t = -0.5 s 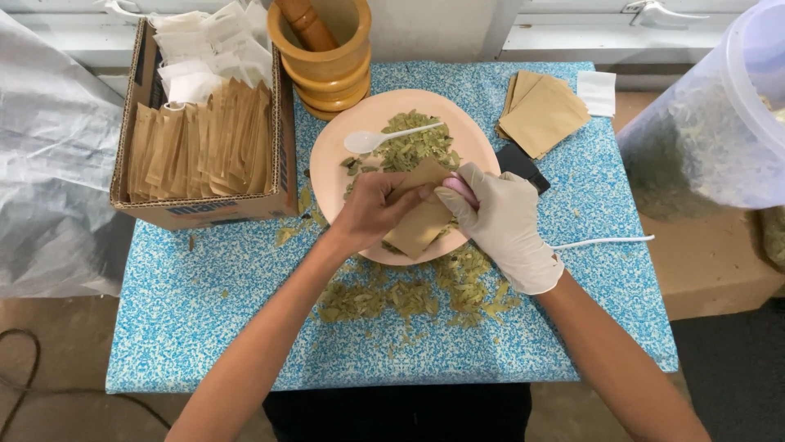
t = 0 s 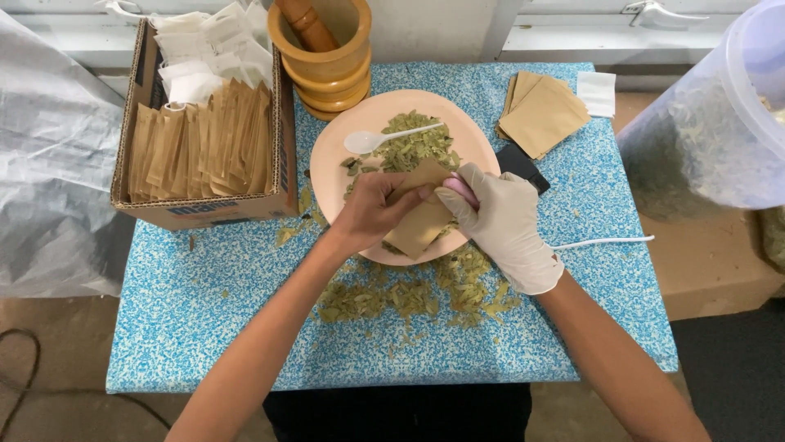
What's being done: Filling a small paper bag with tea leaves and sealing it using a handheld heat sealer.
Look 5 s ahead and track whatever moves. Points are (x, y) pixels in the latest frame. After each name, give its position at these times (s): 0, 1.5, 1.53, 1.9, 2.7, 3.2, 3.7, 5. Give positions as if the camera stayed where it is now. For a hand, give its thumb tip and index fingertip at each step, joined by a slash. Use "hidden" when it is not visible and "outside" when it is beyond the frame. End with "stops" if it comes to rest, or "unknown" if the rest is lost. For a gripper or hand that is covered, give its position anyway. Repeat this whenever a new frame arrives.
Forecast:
left hand: (426, 189)/(413, 214) (415, 187)/(406, 205) (414, 185)/(403, 206) (414, 184)/(397, 207) (413, 182)/(398, 209) (414, 184)/(399, 209) (415, 183)/(399, 208) (423, 187)/(410, 211)

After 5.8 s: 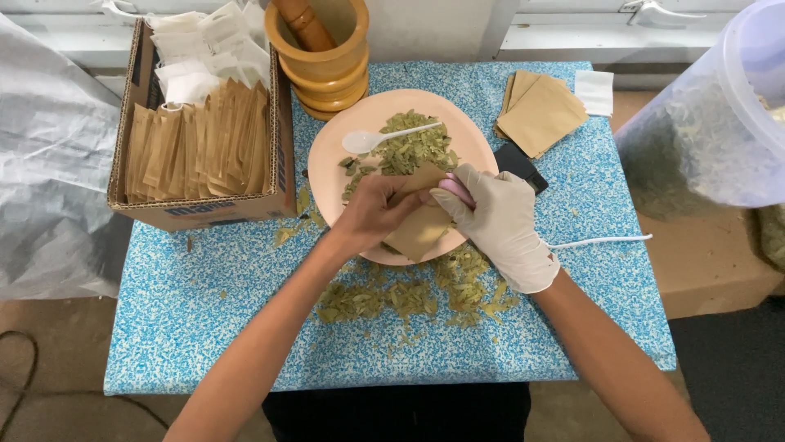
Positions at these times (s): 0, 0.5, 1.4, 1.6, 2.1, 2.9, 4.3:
right hand: (437, 195)/(456, 188) (436, 193)/(456, 186) (438, 197)/(457, 186) (438, 196)/(456, 186) (439, 196)/(457, 187) (438, 196)/(459, 190) (444, 179)/(473, 205)

